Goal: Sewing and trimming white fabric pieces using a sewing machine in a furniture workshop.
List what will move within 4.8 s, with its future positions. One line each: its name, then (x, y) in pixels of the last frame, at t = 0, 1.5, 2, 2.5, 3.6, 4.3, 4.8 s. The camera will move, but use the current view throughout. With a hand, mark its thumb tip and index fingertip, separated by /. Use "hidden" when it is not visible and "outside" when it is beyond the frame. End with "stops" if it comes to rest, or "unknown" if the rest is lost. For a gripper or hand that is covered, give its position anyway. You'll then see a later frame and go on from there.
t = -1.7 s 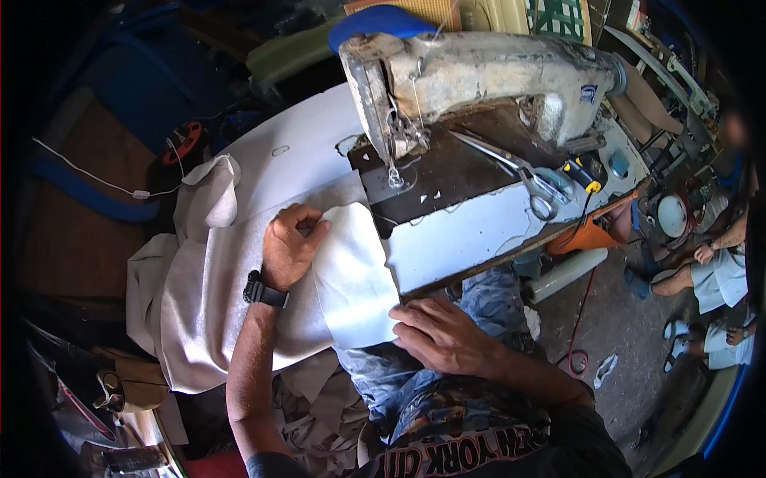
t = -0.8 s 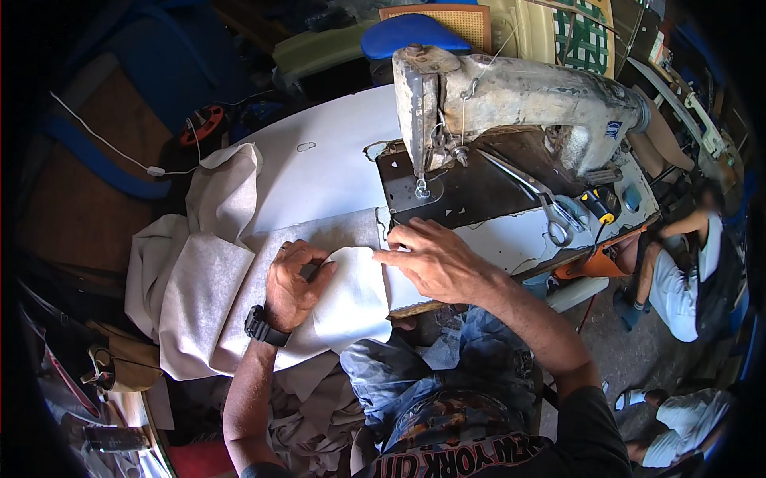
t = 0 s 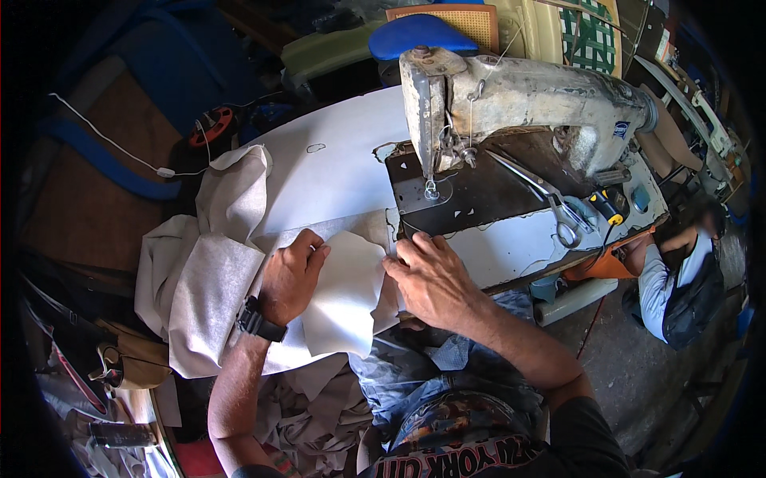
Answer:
large off-white fabric panel: (221, 281) (238, 266) (239, 258) (228, 278) (241, 285) (278, 262) (279, 261)
small white fabric piece: (345, 293) (347, 242) (348, 249) (362, 254) (369, 250) (427, 234) (434, 246)
left hand: (324, 249)/(315, 249) (358, 212)/(353, 207) (362, 217)/(373, 218) (361, 240)/(376, 220) (365, 240)/(379, 219) (421, 235)/(438, 212) (419, 246)/(436, 220)
right hand: (400, 283)/(392, 264) (346, 301)/(362, 269) (345, 300)/(364, 270) (392, 318)/(385, 279) (395, 256)/(393, 247) (459, 251)/(451, 239) (450, 217)/(447, 212)

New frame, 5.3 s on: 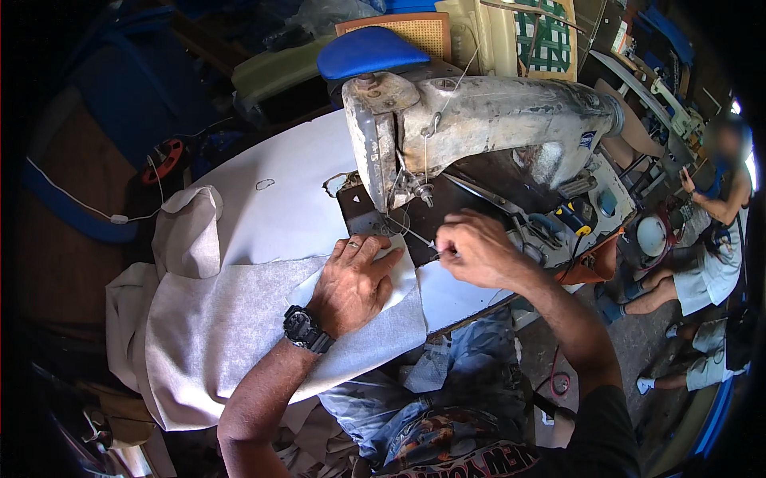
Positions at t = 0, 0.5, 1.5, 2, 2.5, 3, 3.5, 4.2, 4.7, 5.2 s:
large off-white fabric panel: (239, 323) (242, 320) (238, 318) (245, 316) (242, 309) (242, 305) (238, 306) (239, 306) (235, 310) (231, 317)
small white fabric piece: (395, 281) (396, 279) (393, 278) (393, 280) (390, 264) (391, 258) (387, 261) (390, 259) (386, 250) (369, 244)
white sewing thread: (414, 234) (396, 222) (415, 209) (408, 219) stops
left hand: (381, 279)/(397, 251) (382, 277)/(396, 254) (377, 278)/(397, 251) (380, 275)/(393, 255) (375, 255)/(386, 235) (376, 251)/(384, 234) (375, 254)/(383, 236) (377, 254)/(386, 234) (380, 270)/(385, 245) (362, 277)/(380, 259)
right hand: (446, 254)/(449, 252) (400, 241)/(402, 222) (431, 198)/(430, 193) (426, 271)/(409, 262) (419, 257)/(404, 245) (421, 253)/(411, 243) (609, 98)/(619, 112) (620, 103)/(613, 111) (618, 145)/(612, 147) (418, 344)/(402, 316)

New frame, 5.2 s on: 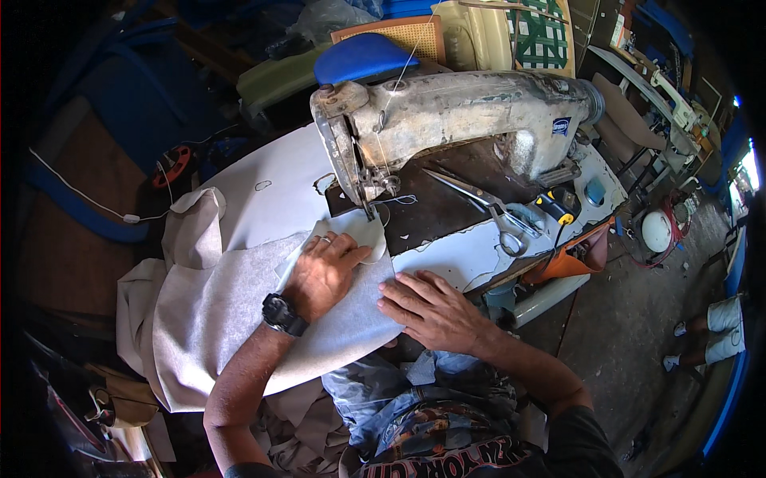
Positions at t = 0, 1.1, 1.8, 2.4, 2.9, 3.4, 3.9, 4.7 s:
small white fabric piece: (353, 235) (347, 227) (327, 217) (312, 220) (302, 230) (322, 213) (322, 209) (332, 215)
left hand: (347, 267)/(363, 249) (355, 264)/(370, 252) (351, 248)/(365, 236) (351, 246)/(361, 232) (355, 243)/(363, 229) (348, 242)/(357, 227) (352, 246)/(362, 231) (349, 253)/(358, 232)
right hand: (401, 331)/(383, 303) (410, 327)/(384, 300) (368, 339)/(364, 303) (347, 351)/(351, 301) (345, 344)/(347, 294) (345, 350)/(345, 288) (341, 350)/(340, 288) (336, 357)/(342, 296)

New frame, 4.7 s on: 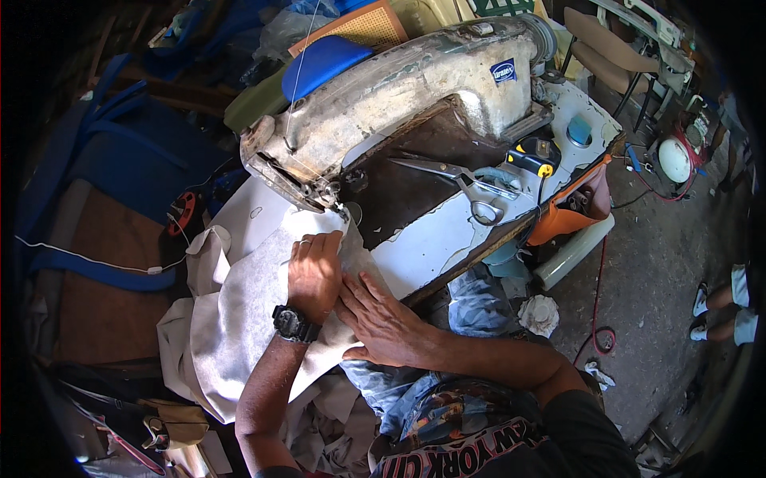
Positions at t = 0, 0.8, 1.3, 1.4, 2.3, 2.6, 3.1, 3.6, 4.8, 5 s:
large off-white fabric panel: (242, 311) (245, 308) (246, 305) (248, 305) (247, 304) (245, 305) (244, 303) (262, 294) (248, 293) (248, 291)
small white fabric piece: (311, 227) (321, 234) (319, 230) (320, 232) (323, 236) (319, 234) (314, 229) (327, 240) (330, 235) (329, 232)
left hand: (336, 257)/(339, 236) (356, 267)/(358, 256) (353, 259)/(355, 247) (354, 261)/(355, 250) (358, 268)/(362, 251) (354, 266)/(361, 245) (353, 255)/(356, 233) (258, 303)/(248, 284) (357, 284)/(364, 264) (355, 284)/(365, 263)
right hand: (345, 354)/(338, 297) (349, 356)/(340, 302) (344, 346)/(342, 295) (347, 354)/(343, 302) (349, 359)/(344, 310) (346, 356)/(342, 305) (336, 347)/(337, 290) (337, 351)/(333, 289) (370, 360)/(356, 306) (374, 362)/(358, 309)

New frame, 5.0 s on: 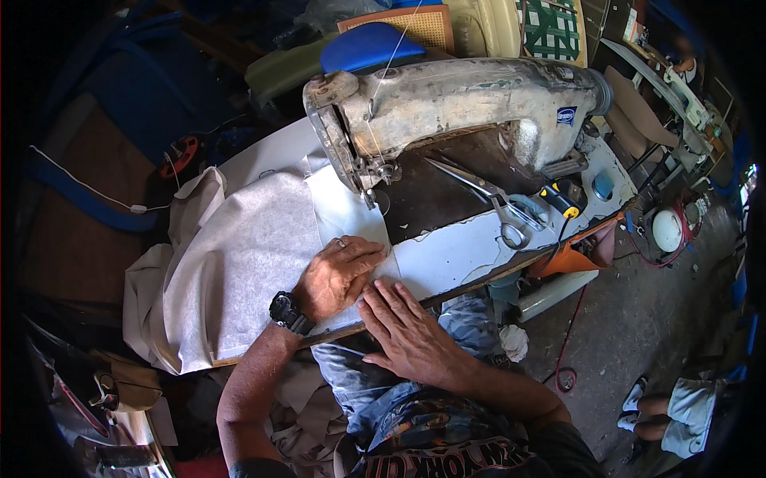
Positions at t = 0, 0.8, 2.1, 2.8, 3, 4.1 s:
large off-white fabric panel: (245, 257) (238, 258) (234, 252) stops
small white fabric piece: (349, 215) (338, 204) (329, 188) (318, 183) (317, 184) (312, 194)
left hand: (363, 275)/(380, 256) (361, 252)/(375, 235) (348, 238)/(360, 225) (351, 234)/(362, 221) (357, 232)/(360, 220) (358, 237)/(365, 227)
right hand: (365, 360)/(362, 303) (359, 342)/(360, 283) (349, 327)/(358, 267) (341, 323)/(355, 257) (335, 321)/(355, 253) (324, 324)/(351, 254)

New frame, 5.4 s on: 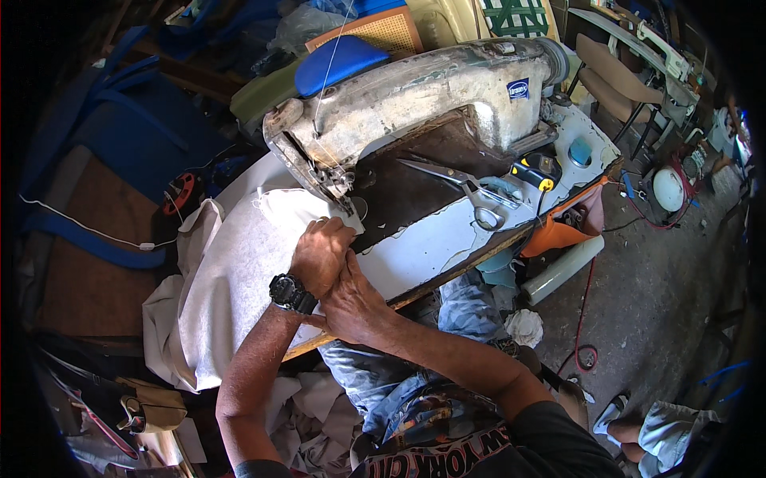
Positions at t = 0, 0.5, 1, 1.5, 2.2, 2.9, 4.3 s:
large off-white fabric panel: (237, 277) (236, 275) (233, 277) (229, 282) (244, 212) hidden (230, 275)
small white fabric piece: (297, 215) (294, 211) (293, 211) (289, 208) (266, 215) (267, 208) (295, 255)
sewing machine handwheel: (557, 61) (557, 61) (557, 61) (557, 61) (518, 58) (525, 60) (570, 60)
white sewing thread: (365, 208) (365, 208) (365, 208) (365, 208) hidden hidden (348, 231)
left hand: (344, 246)/(348, 235) (342, 237)/(347, 228) (356, 242)/(347, 227) (362, 240)/(342, 213) (304, 232)/(316, 212) (309, 234)/(324, 214) (320, 297)/(327, 295)
right hand: (302, 320)/(304, 269) (292, 306)/(286, 264) (308, 318)/(301, 288) (496, 88)/(493, 81) (516, 30)/(512, 37) (532, 35)/(536, 49) (548, 39)/(548, 38)

